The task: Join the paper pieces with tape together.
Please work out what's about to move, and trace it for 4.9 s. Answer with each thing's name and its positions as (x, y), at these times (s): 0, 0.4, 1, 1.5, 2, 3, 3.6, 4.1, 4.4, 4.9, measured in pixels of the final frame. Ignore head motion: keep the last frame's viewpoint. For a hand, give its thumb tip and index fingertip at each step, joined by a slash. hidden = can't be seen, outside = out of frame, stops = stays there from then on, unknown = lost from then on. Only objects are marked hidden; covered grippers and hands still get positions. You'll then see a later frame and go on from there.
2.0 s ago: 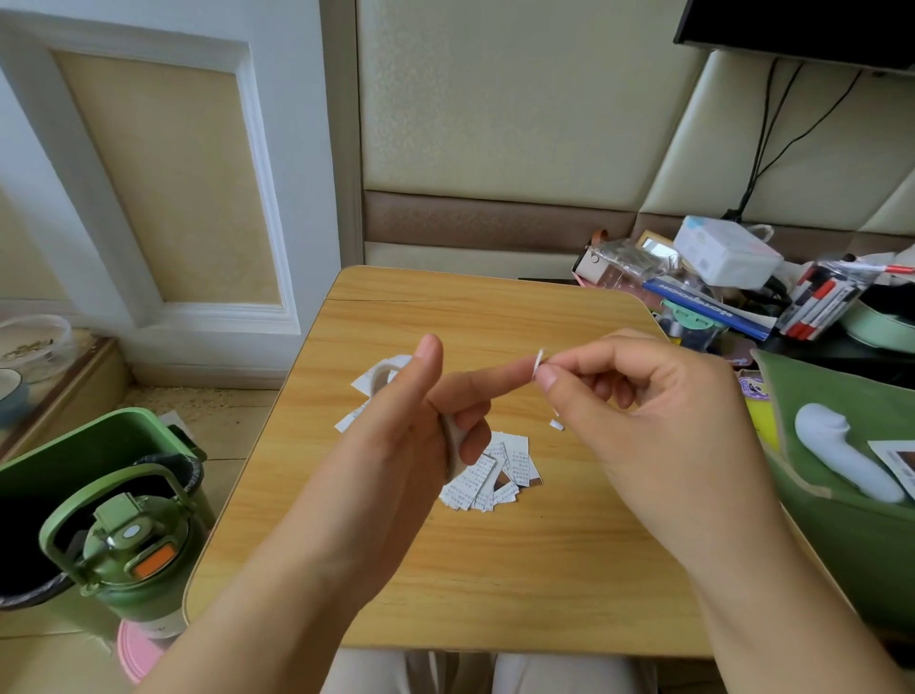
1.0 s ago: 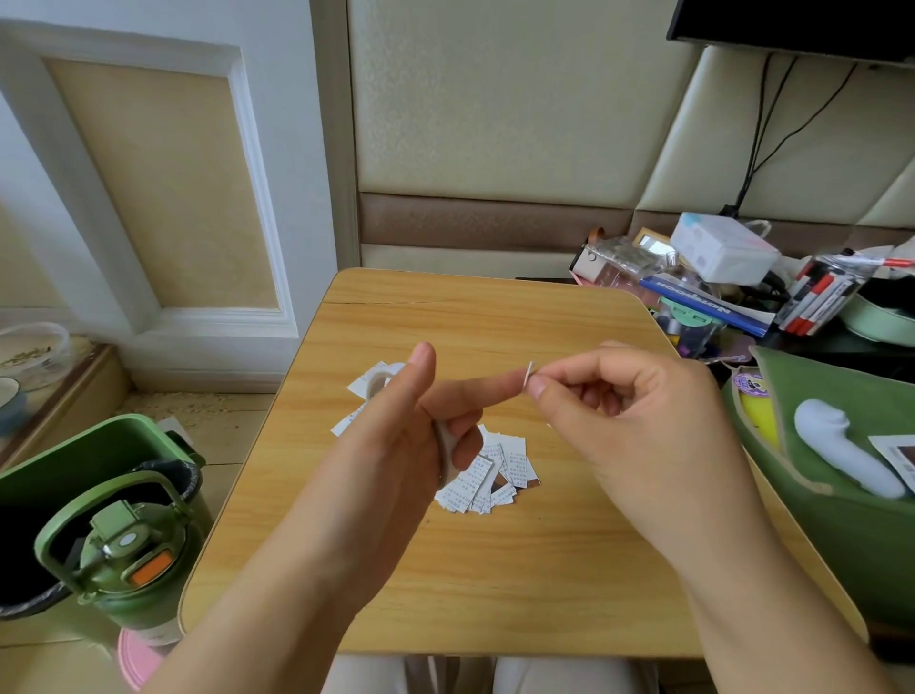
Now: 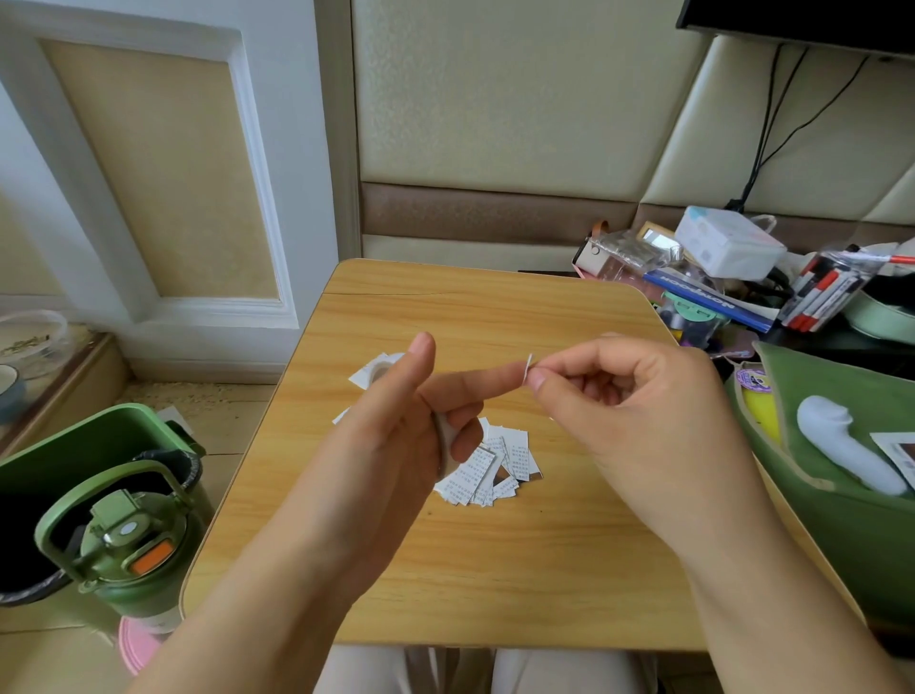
white tape roll: (415, 415) (391, 395) (440, 441) (404, 405) (414, 418) (440, 441) (448, 448) (461, 451) stops
left hand: (437, 345)/(539, 387) (464, 348)/(546, 368) (433, 345)/(537, 387) (444, 354)/(540, 381) (436, 350)/(538, 386) (436, 351)/(537, 387) (434, 350)/(536, 391) (430, 345)/(540, 382) (441, 355)/(545, 389) (434, 354)/(544, 395)
right hand: (520, 376)/(522, 390) (516, 385)/(518, 385) (519, 377)/(522, 388) (515, 388)/(519, 389) (520, 384)/(522, 392) (519, 389)/(521, 395) (525, 388)/(526, 394) (542, 389)/(529, 382) (534, 397)/(533, 380) (528, 393)/(535, 397)

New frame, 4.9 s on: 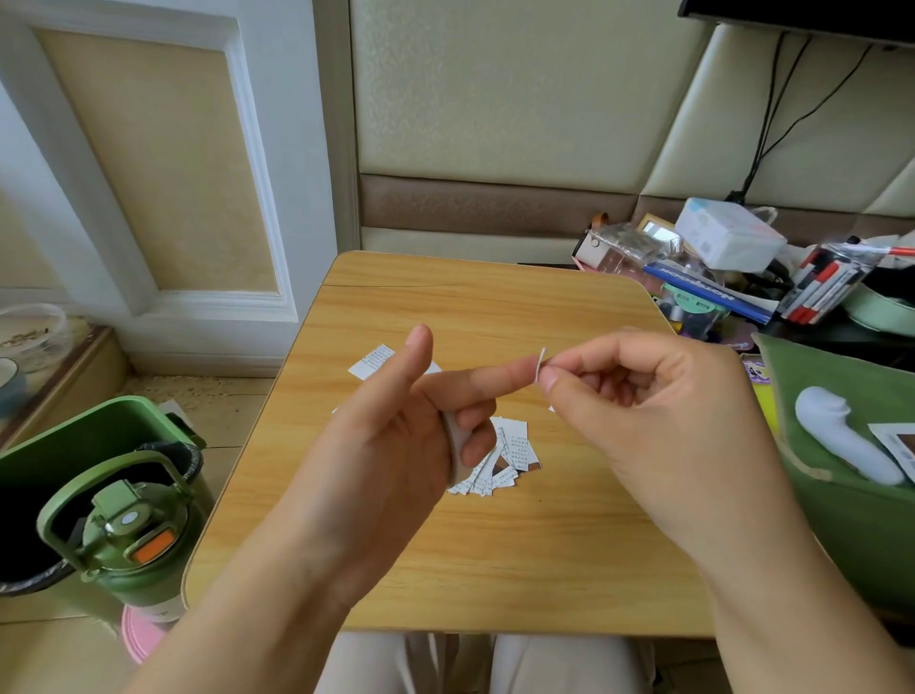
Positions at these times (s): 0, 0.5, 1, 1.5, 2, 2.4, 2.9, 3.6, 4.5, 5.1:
left hand: (433, 339)/(543, 380) (427, 335)/(544, 371) (422, 333)/(542, 375) (418, 327)/(547, 368) (413, 328)/(552, 371) (418, 326)/(554, 374) (420, 327)/(557, 369) (422, 333)/(558, 377) (429, 339)/(563, 384) (407, 328)/(556, 374)
right hand: (527, 379)/(534, 382) (535, 389)/(536, 380) (543, 377)/(537, 386) (549, 384)/(545, 375) (560, 367)/(551, 372) (566, 374)/(550, 380) (549, 384)/(550, 378) (560, 377)/(552, 380) (563, 371)/(557, 380) (559, 389)/(543, 370)

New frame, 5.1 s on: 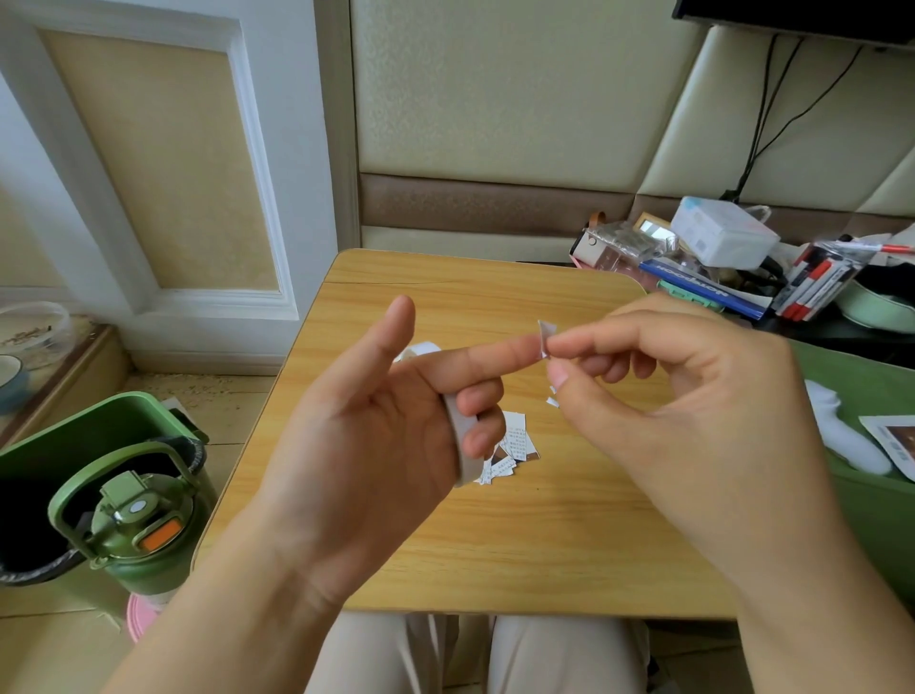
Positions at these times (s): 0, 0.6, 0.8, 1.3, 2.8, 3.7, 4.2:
white tape roll: (459, 421) (461, 421) (453, 421) (440, 417) (398, 437) (416, 447) (406, 452)
small white tape piece: (546, 336) (552, 336) (546, 333) (531, 344) (525, 393) hidden hidden
left hand: (411, 312)/(551, 356) (427, 317)/(560, 363) (418, 312)/(551, 358) (413, 319)/(536, 369) (381, 359)/(448, 370) (422, 361)/(489, 408) (426, 369)/(479, 428)
right hand: (554, 369)/(538, 351) (552, 362)/(551, 365) (550, 364)/(549, 375) (543, 360)/(540, 363) (531, 386)/(529, 383) (479, 386)/(469, 390) (478, 412)/(469, 416)

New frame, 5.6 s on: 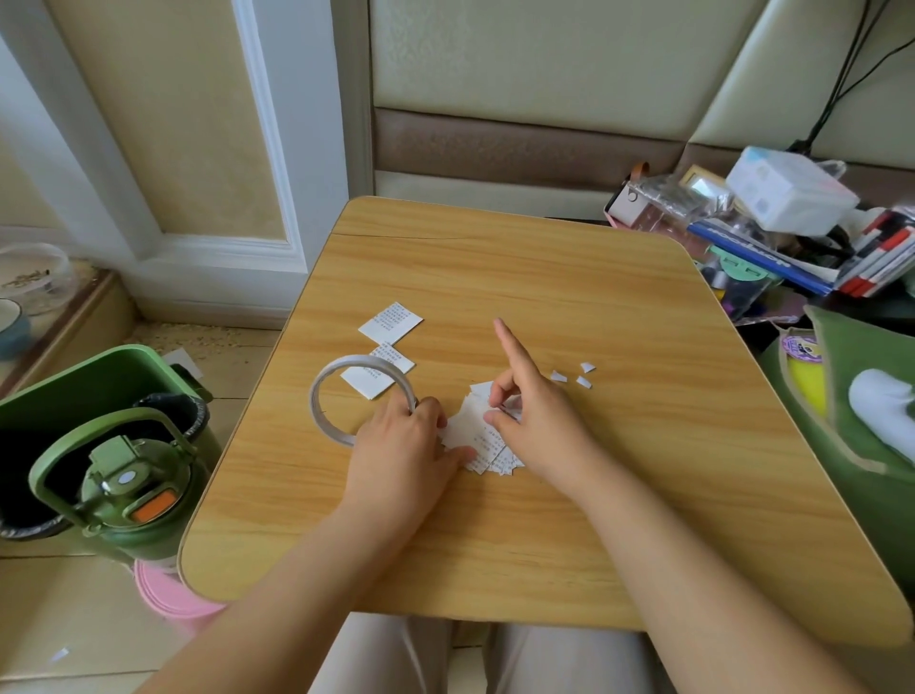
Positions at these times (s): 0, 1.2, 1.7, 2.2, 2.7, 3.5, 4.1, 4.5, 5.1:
white tape roll: (363, 402) (400, 465) (423, 458) (419, 459) (420, 458) (438, 467) stops
white printed paper piece: (470, 429) (524, 506) stops
left hand: (476, 437)/(443, 412) (480, 536)/(486, 507) (486, 542)/(491, 518) (485, 544)/(490, 517) (485, 541)/(487, 515) (520, 543)/(508, 509) stops
right hand: (482, 409)/(499, 315) (540, 475)/(597, 386) (576, 500)/(543, 513) (576, 507)/(537, 509) (571, 510)/(535, 506) (572, 505)/(534, 505) (594, 498)/(567, 479) (580, 536)/(538, 499) (580, 536)/(538, 495)

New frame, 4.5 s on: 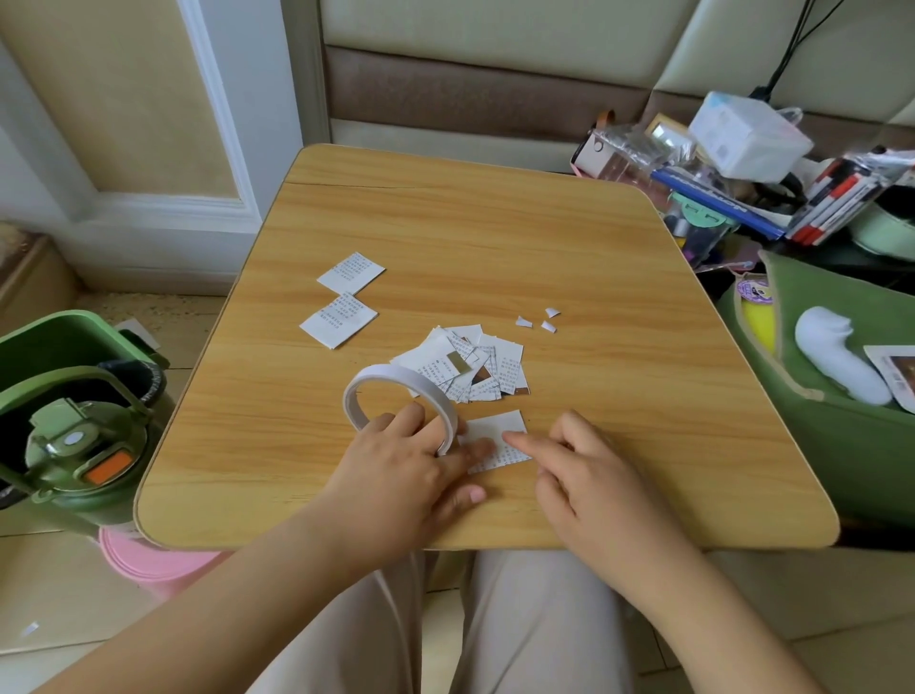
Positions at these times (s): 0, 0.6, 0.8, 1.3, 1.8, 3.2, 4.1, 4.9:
white tape roll: (399, 411) (398, 410) (394, 411) (372, 413) (356, 406) (327, 397) (334, 397) (305, 342)
white printed paper piece: (495, 441) (494, 441) (495, 442) (491, 442) (468, 441) (460, 467) (450, 452) (479, 344)
printed paper piece with olive patch: (433, 362) (433, 362) (433, 362) (433, 362) (433, 362) (454, 433) (451, 446) (478, 348)
left hand: (487, 471)/(478, 447) (486, 473)/(478, 447) (479, 472)/(479, 447) (450, 477)/(459, 443) (433, 475)/(433, 447) (424, 468)/(420, 388) (429, 492)/(413, 429) (424, 326)/(423, 327)
right hand: (543, 464)/(504, 435) (543, 466)/(504, 432) (551, 464)/(500, 430) (552, 465)/(493, 436) (481, 381)/(477, 360) (461, 417)/(484, 437) (457, 434)/(478, 447) (491, 336)/(493, 346)

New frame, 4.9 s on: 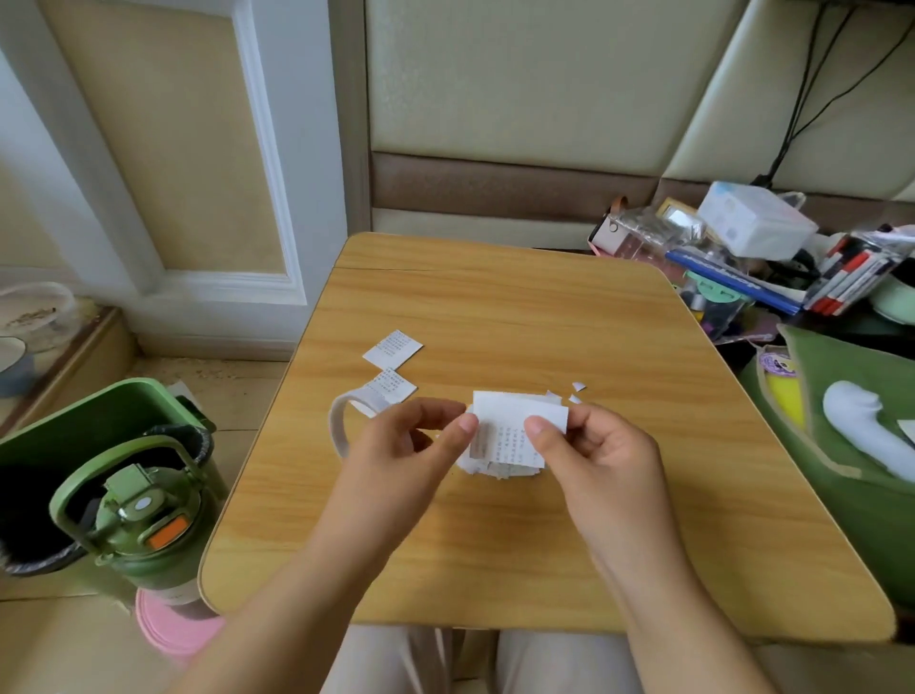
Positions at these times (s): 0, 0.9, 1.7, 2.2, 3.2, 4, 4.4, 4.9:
white tape roll: (363, 424) (395, 379) (398, 363) (392, 366) (407, 353) (418, 350) (416, 368) (410, 368)
white printed paper piece: (518, 426) (549, 399) (541, 387) (534, 387) (527, 393) (533, 418) (537, 404) (553, 396)
printed paper piece with olive patch: (516, 431) (544, 398) (540, 387) (534, 387) (526, 393) (532, 419) (535, 403) (552, 395)
left hand: (467, 410)/(465, 410) (505, 367)/(521, 394) (509, 359)/(511, 373) (507, 362)/(502, 373) (515, 363)/(522, 375) (534, 367)/(540, 380) (533, 365)/(523, 376) (522, 367)/(525, 379)
right hand: (527, 418)/(529, 428) (580, 385)/(581, 388) (579, 368)/(580, 375) (570, 369)/(585, 377) (553, 373)/(567, 384) (549, 378)/(558, 382) (553, 381)/(552, 402) (538, 394)/(538, 402)

